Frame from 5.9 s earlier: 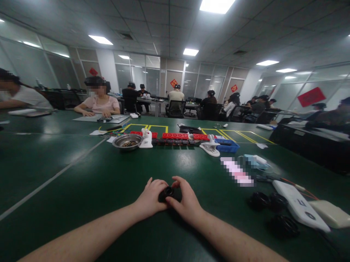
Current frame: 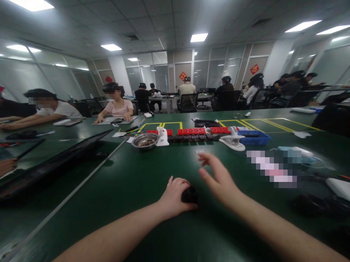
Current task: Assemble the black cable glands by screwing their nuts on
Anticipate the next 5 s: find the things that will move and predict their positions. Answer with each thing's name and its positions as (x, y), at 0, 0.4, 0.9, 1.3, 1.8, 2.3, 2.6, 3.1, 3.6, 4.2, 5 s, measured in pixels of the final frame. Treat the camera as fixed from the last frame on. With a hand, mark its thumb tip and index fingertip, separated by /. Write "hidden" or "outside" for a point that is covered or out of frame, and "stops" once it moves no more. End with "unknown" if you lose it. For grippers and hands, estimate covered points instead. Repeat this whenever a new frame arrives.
left hand: (197, 209)/(193, 191) (192, 207)/(194, 188) (189, 205)/(194, 190) stops
right hand: (198, 172)/(197, 160) (185, 195)/(185, 184) (191, 201)/(187, 184) (189, 199)/(187, 185) (193, 200)/(186, 189) (190, 202)/(186, 182) (192, 201)/(188, 181) (193, 200)/(188, 186) (195, 201)/(186, 186) (190, 204)/(188, 175) (194, 200)/(189, 180)

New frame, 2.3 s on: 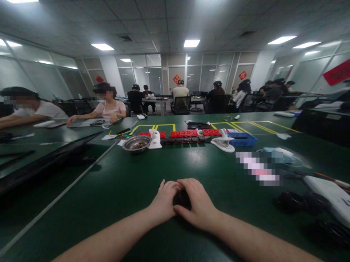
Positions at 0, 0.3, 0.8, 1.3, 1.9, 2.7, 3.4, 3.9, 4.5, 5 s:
right hand: (182, 205)/(178, 185) (183, 204)/(179, 183) (185, 203)/(179, 188) (186, 203)/(178, 188) (181, 208)/(180, 178) (185, 203)/(181, 182) (179, 203)/(184, 177) (180, 203)/(184, 179) (179, 205)/(183, 177) (181, 203)/(182, 180)

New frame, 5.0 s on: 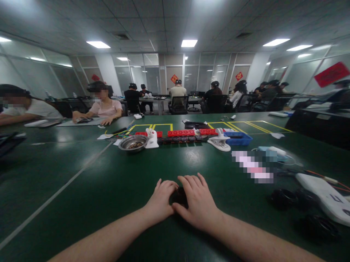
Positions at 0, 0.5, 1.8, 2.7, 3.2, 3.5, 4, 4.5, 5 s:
right hand: (178, 202)/(178, 180) (182, 206)/(173, 184) (181, 202)/(175, 181) (175, 205)/(178, 185) (174, 205)/(178, 182) (179, 201)/(177, 187) (177, 206)/(177, 185) stops

